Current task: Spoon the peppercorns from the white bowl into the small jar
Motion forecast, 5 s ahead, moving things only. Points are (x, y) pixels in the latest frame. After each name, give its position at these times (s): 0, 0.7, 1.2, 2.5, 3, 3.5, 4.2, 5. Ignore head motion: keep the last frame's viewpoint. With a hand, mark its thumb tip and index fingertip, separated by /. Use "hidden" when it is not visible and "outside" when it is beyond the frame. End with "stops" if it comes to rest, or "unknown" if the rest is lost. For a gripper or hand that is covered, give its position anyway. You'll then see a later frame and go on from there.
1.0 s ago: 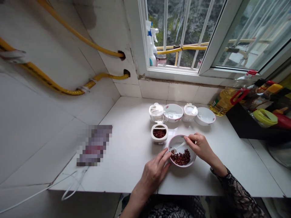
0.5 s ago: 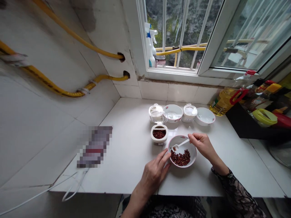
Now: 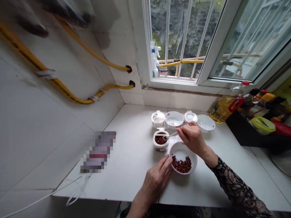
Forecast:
small white plastic spoon: (172, 135) (165, 138) (163, 138) (164, 139) (171, 138) (182, 146) (179, 152) (180, 149)
right hand: (178, 128)/(182, 138) (167, 135)/(174, 140) (164, 137)/(169, 141) (165, 139)/(172, 143) (179, 132)/(184, 140) (184, 137)/(189, 144) (179, 143)/(185, 150) (182, 140)/(187, 148)

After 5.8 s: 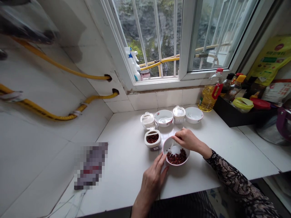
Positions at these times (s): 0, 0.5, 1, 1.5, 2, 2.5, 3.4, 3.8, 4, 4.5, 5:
small white plastic spoon: (172, 145) (173, 142) (167, 131) (164, 134) (172, 142) (171, 147) (172, 147) (172, 139) (168, 131) (164, 133) (174, 145)
right hand: (172, 136)/(179, 143) (174, 133)/(183, 140) (171, 122)/(175, 131) (171, 128)/(174, 135) (171, 135)/(178, 140) (170, 137)/(179, 143) (171, 136)/(179, 143) (173, 128)/(179, 136) (172, 121)/(175, 131) (171, 127)/(173, 133) (173, 137)/(180, 142)

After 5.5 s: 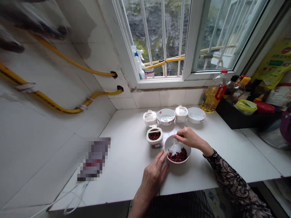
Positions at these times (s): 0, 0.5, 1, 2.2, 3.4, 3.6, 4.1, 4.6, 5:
small white plastic spoon: (173, 145) (173, 145) (174, 140) (171, 132) (174, 142) (175, 141) (174, 138) (161, 133) (172, 134)
right hand: (173, 136)/(180, 143) (174, 134)/(181, 141) (174, 130)/(181, 137) (177, 124)/(181, 133) (176, 132)/(183, 139) (177, 132)/(183, 139) (176, 128)/(183, 135) (166, 128)/(169, 134) (176, 125)/(182, 133)

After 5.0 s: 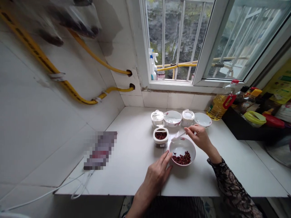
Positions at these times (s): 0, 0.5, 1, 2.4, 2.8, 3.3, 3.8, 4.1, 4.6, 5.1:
small white plastic spoon: (179, 136) (180, 149) (180, 146) (168, 134) (181, 140) (178, 148) (179, 146) (179, 146) (179, 145) (179, 142)
right hand: (184, 127)/(188, 137) (179, 141)/(187, 148) (180, 138)/(191, 144) (173, 131)/(175, 138) (183, 130)/(191, 139) (178, 139)/(187, 146) (182, 135)/(191, 142) (181, 135)/(190, 142) (181, 135)/(190, 141) (182, 131)/(187, 140)

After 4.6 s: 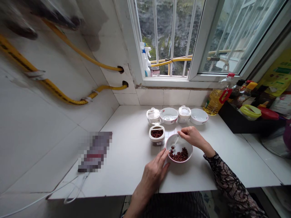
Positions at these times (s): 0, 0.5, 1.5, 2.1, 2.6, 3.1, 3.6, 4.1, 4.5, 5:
small white plastic spoon: (176, 142) (176, 139) (178, 135) (175, 144) (176, 142) (174, 147) (177, 142) (174, 134) (160, 130) (177, 140)
right hand: (178, 132)/(187, 138) (178, 128)/(184, 137) (179, 126)/(186, 135) (177, 133)/(184, 141) (176, 133)/(185, 140) (175, 136)/(182, 144) (178, 131)/(185, 140) (178, 124)/(182, 133) (163, 126)/(168, 133) (179, 131)/(187, 139)

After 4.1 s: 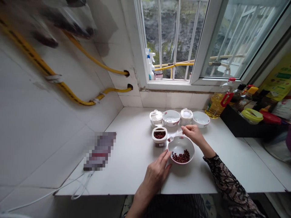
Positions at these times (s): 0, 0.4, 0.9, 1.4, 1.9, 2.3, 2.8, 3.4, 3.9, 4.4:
small white plastic spoon: (176, 136) (163, 131) (179, 142) (178, 150) (180, 145) (179, 141) (166, 127) (178, 141) (178, 151) (180, 146)
right hand: (180, 126)/(184, 135) (166, 128)/(171, 134) (181, 133)/(189, 141) (178, 140)/(188, 148) (182, 134)/(188, 143) (182, 131)/(188, 141) (172, 122)/(176, 130) (182, 134)/(187, 142) (180, 140)/(188, 148) (181, 135)/(188, 145)

